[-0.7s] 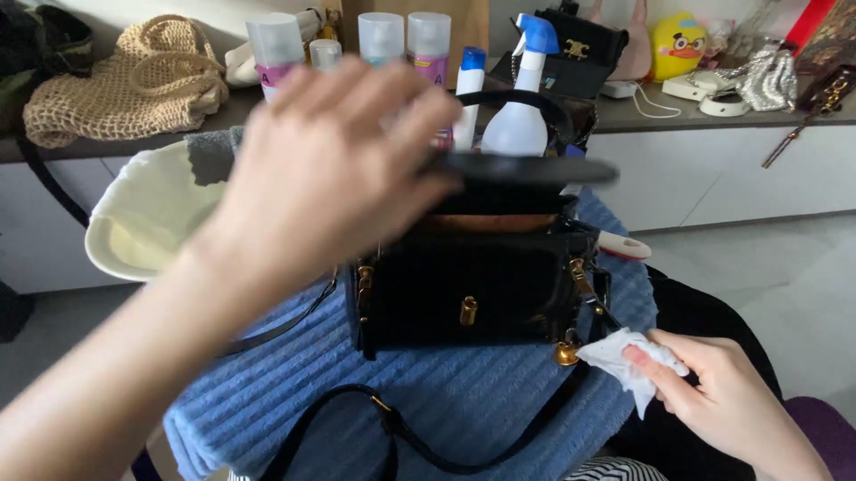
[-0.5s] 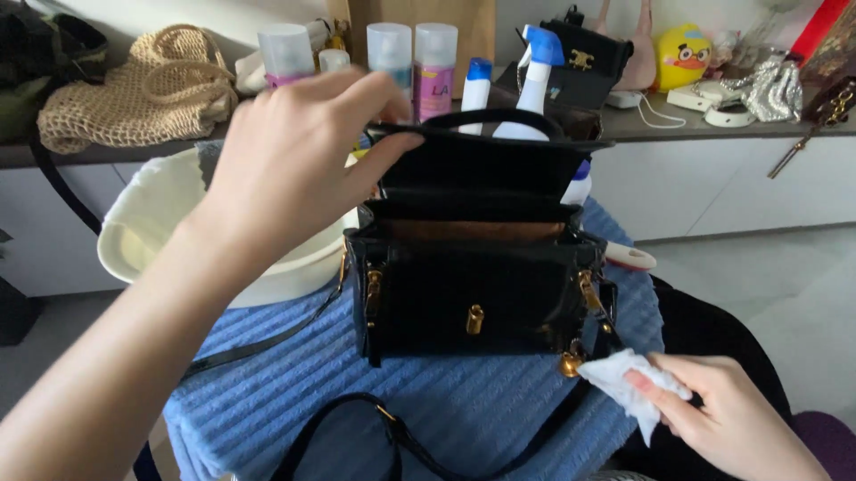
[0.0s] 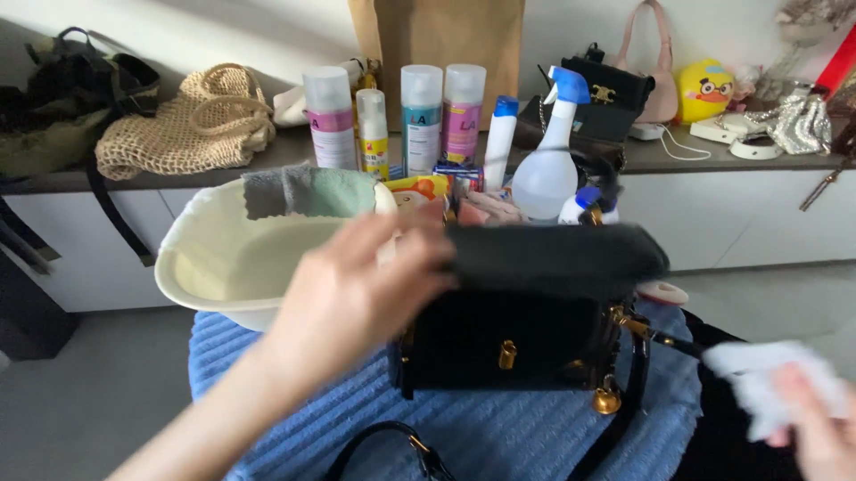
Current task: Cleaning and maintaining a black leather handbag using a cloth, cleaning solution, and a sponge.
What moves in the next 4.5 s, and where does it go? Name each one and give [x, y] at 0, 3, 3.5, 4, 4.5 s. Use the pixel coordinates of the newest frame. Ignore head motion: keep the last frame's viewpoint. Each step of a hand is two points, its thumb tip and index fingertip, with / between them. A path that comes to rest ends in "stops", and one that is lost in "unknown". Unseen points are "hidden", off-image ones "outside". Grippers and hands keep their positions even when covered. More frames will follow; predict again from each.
black leather handbag: [515, 318] [528, 315] [528, 315] [529, 313] [538, 314]
left hand: [445, 272]/[438, 250] [273, 393]/[270, 343] [412, 373]/[377, 325] [435, 389]/[396, 308] [461, 408]/[417, 317]
right hand: [786, 371]/[761, 402] [510, 426]/[491, 423] [622, 375]/[669, 302] [588, 376]/[610, 294] [603, 363]/[596, 321]

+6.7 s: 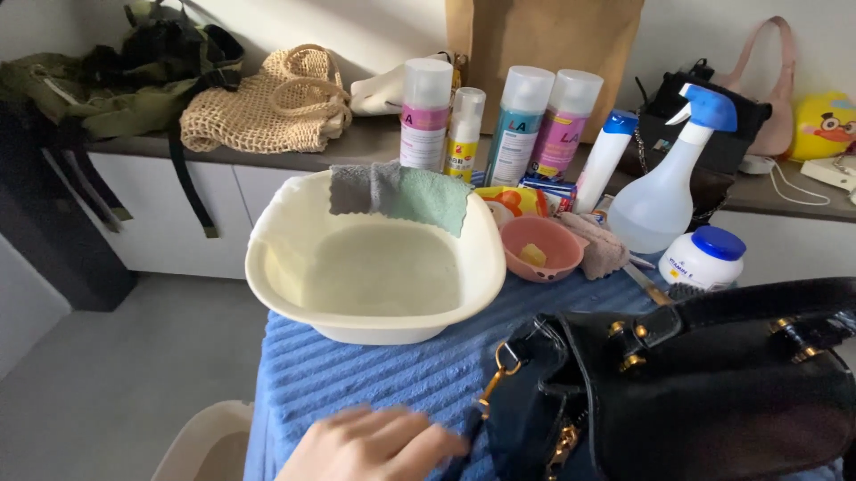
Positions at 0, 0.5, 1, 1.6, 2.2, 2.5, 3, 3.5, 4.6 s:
black leather handbag: [689, 401] [743, 408] [731, 381] [740, 391] [722, 351] [724, 348] [730, 355] [737, 357] [691, 407]
blue and white sachet: hidden hidden hidden hidden hidden hidden [583, 227] [588, 225] [593, 245]
dusty pink cloth: [595, 244] [595, 244] [595, 244] [595, 244] [595, 244] [606, 252] [617, 253] [617, 253] hidden
left hand: [469, 468]/[452, 452] [681, 380]/[695, 298] [639, 357]/[665, 369] [620, 377]/[652, 395] [564, 289]/[619, 330] [606, 289]/[643, 336] [634, 302]/[643, 336] [621, 299]/[642, 340] [588, 278]/[569, 287]

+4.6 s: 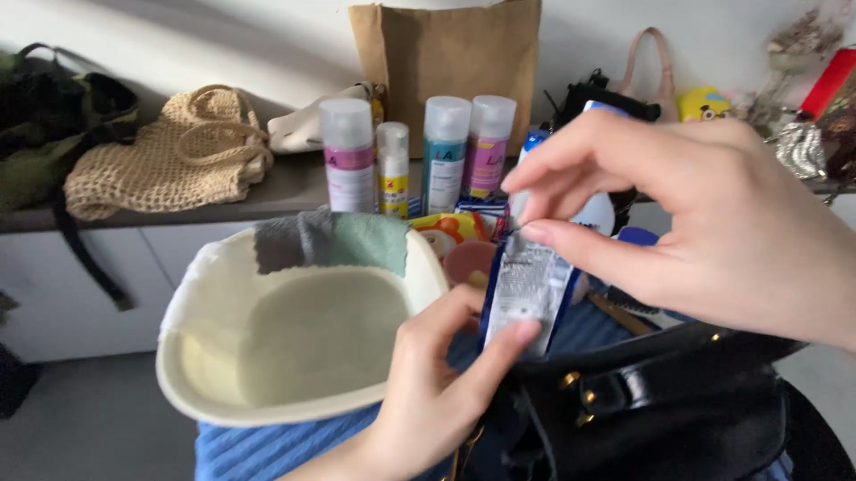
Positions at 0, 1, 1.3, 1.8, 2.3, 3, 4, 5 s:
blue and white sachet: [527, 294] [471, 252] [474, 256] [473, 257] [470, 255] [364, 183] [359, 286] [349, 271]
left hand: [528, 324]/[511, 335] [479, 303]/[510, 305] [487, 303]/[519, 314] [496, 307]/[525, 332] [494, 306]/[526, 334] [502, 350]/[512, 342] [515, 372]/[527, 370] [517, 375]/[526, 373]
right hand: [529, 244]/[518, 194] [469, 309]/[450, 280] [460, 305]/[471, 308] [449, 280]/[456, 285] [434, 260]/[468, 277] [343, 190]/[354, 143] [361, 279]/[374, 264] [350, 265]/[374, 250]

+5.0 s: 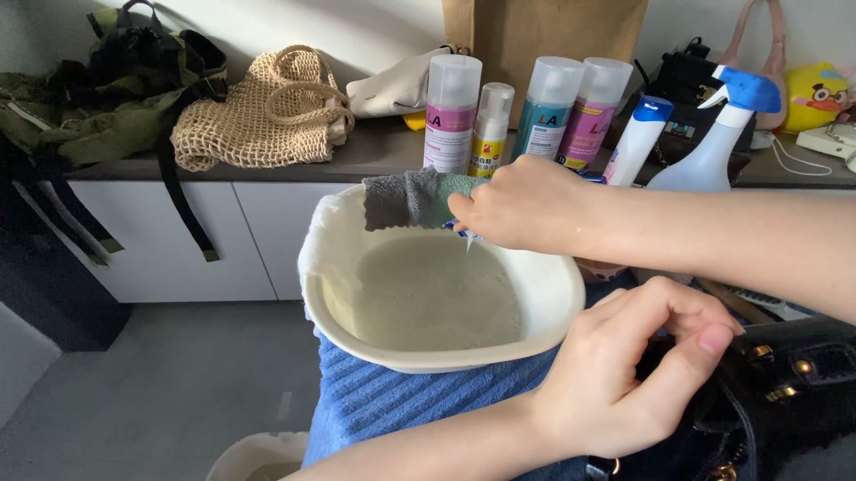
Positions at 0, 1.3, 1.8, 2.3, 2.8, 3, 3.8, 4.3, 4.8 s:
blue and white sachet: [459, 228] [468, 246] [468, 247] [478, 243] [495, 265] [497, 269] [650, 155] [649, 197] [609, 208]
left hand: [713, 330]/[717, 330] [713, 327]/[715, 330] [713, 327]/[715, 330] [713, 327]/[715, 330] [713, 327]/[715, 330] [715, 328]/[717, 330] [753, 356]/[747, 345] [769, 378]/[757, 369] [750, 396]/[750, 383]
right hand: [462, 222]/[489, 208] [474, 247]/[494, 234] [477, 250]/[496, 235] [486, 247]/[494, 236] [517, 245]/[519, 251] [518, 246]/[519, 251] [634, 151]/[659, 135] [664, 197]/[633, 183] [514, 194]/[483, 152]

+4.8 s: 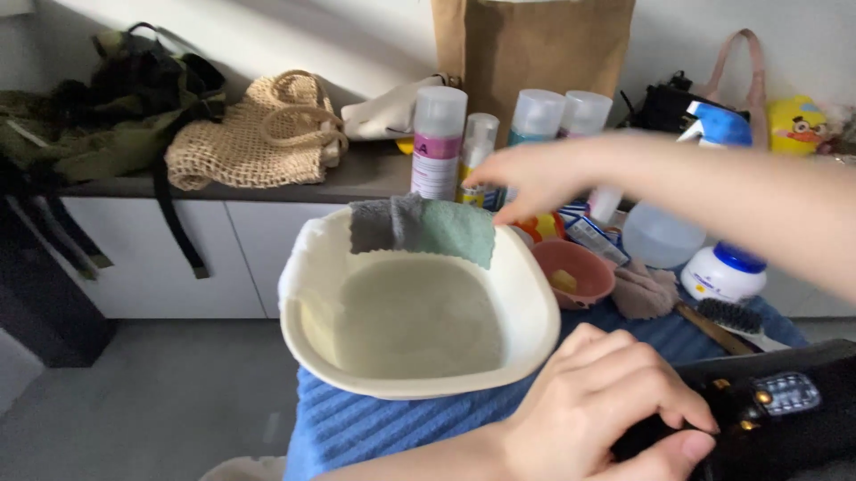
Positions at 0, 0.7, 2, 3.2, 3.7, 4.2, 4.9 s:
green cloth: [459, 231] [491, 192] [448, 307] [441, 290] [431, 272] [436, 241] [428, 277]
right hand: [495, 222]/[467, 180] [509, 153]/[482, 164] [451, 304]/[437, 280] [416, 291]/[458, 289] [426, 284]/[416, 288] [402, 251]/[463, 251] [407, 274]/[407, 275]

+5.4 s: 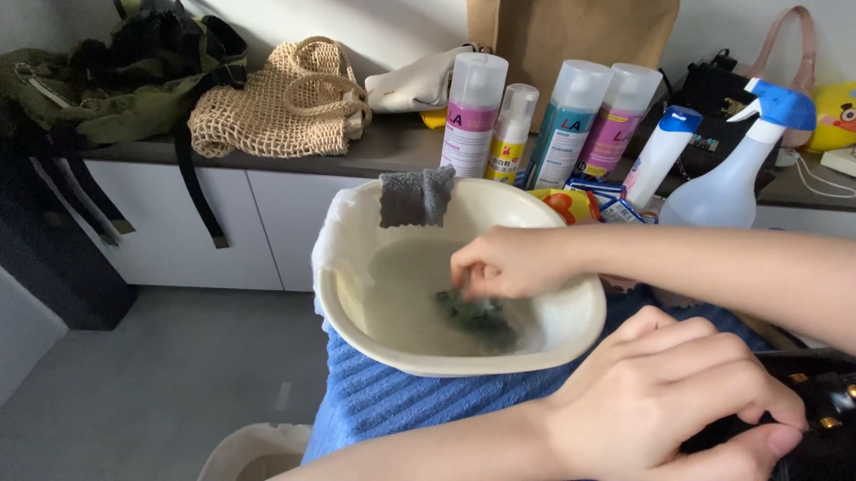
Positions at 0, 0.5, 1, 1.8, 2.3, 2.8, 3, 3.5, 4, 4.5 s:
green cloth: [477, 318] [459, 264] [452, 302] [477, 289] [460, 282] [482, 230] [478, 204] [469, 233] [462, 260] [454, 285]
right hand: [466, 298]/[463, 296] [453, 215]/[468, 231] [489, 306]/[460, 283] [479, 246]/[453, 261] [476, 260]/[461, 269] [455, 224]/[455, 240] [435, 220]/[470, 202] [429, 197]/[484, 234] [433, 194]/[480, 233] [441, 256]/[434, 248]

